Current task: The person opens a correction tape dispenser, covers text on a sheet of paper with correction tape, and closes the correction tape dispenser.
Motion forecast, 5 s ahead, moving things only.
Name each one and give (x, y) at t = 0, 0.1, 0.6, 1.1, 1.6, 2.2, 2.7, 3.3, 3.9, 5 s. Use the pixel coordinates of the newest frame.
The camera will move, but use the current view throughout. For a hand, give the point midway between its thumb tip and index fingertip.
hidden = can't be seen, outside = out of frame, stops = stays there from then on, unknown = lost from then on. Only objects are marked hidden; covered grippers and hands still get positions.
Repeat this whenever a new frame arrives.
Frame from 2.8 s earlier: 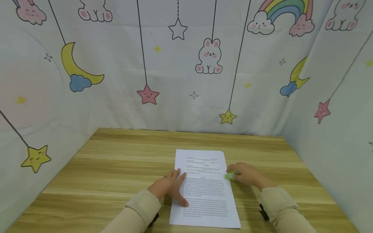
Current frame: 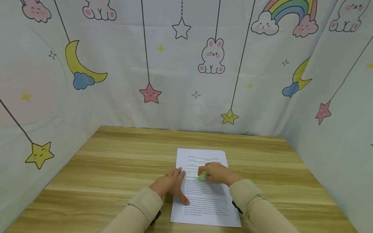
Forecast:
green correction tape dispenser: (202, 177) (203, 177) (210, 174) (212, 178) (214, 178) (213, 177) (216, 177) (224, 179) (228, 179) (217, 175)
right hand: (199, 175) (200, 175) (206, 173) (209, 176) (210, 176) (210, 176) (214, 176) (221, 177) (225, 178) (214, 174)

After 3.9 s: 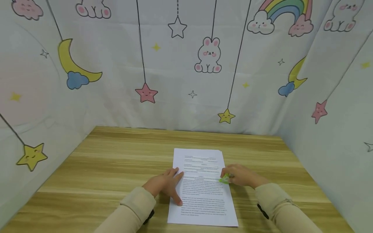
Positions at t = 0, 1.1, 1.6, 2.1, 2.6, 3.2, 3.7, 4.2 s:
green correction tape dispenser: (225, 179) (214, 175) (208, 179) (201, 178) (200, 179) (202, 178) (210, 179) (212, 175)
right hand: (221, 178) (211, 173) (203, 177) (198, 177) (197, 177) (200, 177) (207, 177) (208, 174)

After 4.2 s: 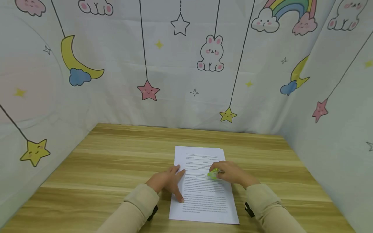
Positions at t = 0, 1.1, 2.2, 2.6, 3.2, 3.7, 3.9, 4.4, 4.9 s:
green correction tape dispenser: (214, 173) (216, 179) (215, 179) (220, 179) (229, 180) (234, 178) (235, 175) (212, 174) (196, 176)
right hand: (210, 172) (213, 177) (212, 178) (217, 178) (225, 179) (229, 176) (230, 173) (208, 172) (193, 175)

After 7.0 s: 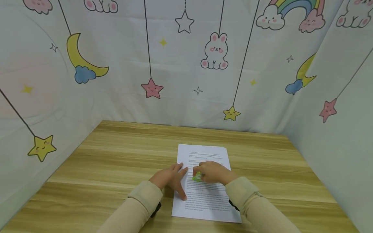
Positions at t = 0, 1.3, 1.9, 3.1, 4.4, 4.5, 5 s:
green correction tape dispenser: (198, 177) (220, 174) (222, 180) (218, 179) (222, 181) (220, 181) (215, 181)
right hand: (196, 175) (215, 173) (219, 178) (215, 178) (218, 179) (217, 180) (212, 180)

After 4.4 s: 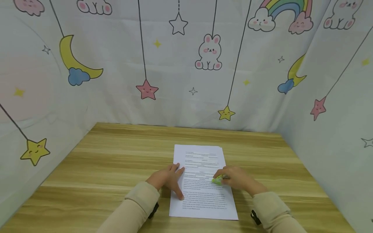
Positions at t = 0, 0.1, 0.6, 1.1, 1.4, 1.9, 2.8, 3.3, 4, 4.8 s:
green correction tape dispenser: (218, 180) (216, 180) (211, 180) (213, 180) (219, 180) (228, 181) (212, 180) (192, 180) (190, 180) (197, 180)
right hand: (214, 178) (213, 178) (208, 179) (211, 179) (217, 179) (225, 179) (208, 177) (189, 178) (187, 178) (195, 178)

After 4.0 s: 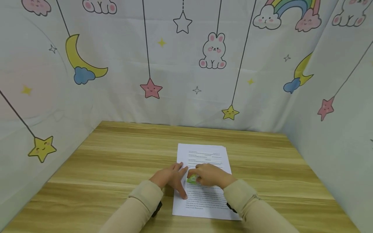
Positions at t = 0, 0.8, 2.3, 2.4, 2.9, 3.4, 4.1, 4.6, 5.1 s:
green correction tape dispenser: (193, 179) (200, 179) (215, 181) (214, 181) (208, 182) (213, 182) (232, 183) (239, 177) (219, 180)
right hand: (190, 177) (198, 177) (211, 179) (209, 180) (204, 180) (210, 180) (228, 182) (232, 175) (216, 177)

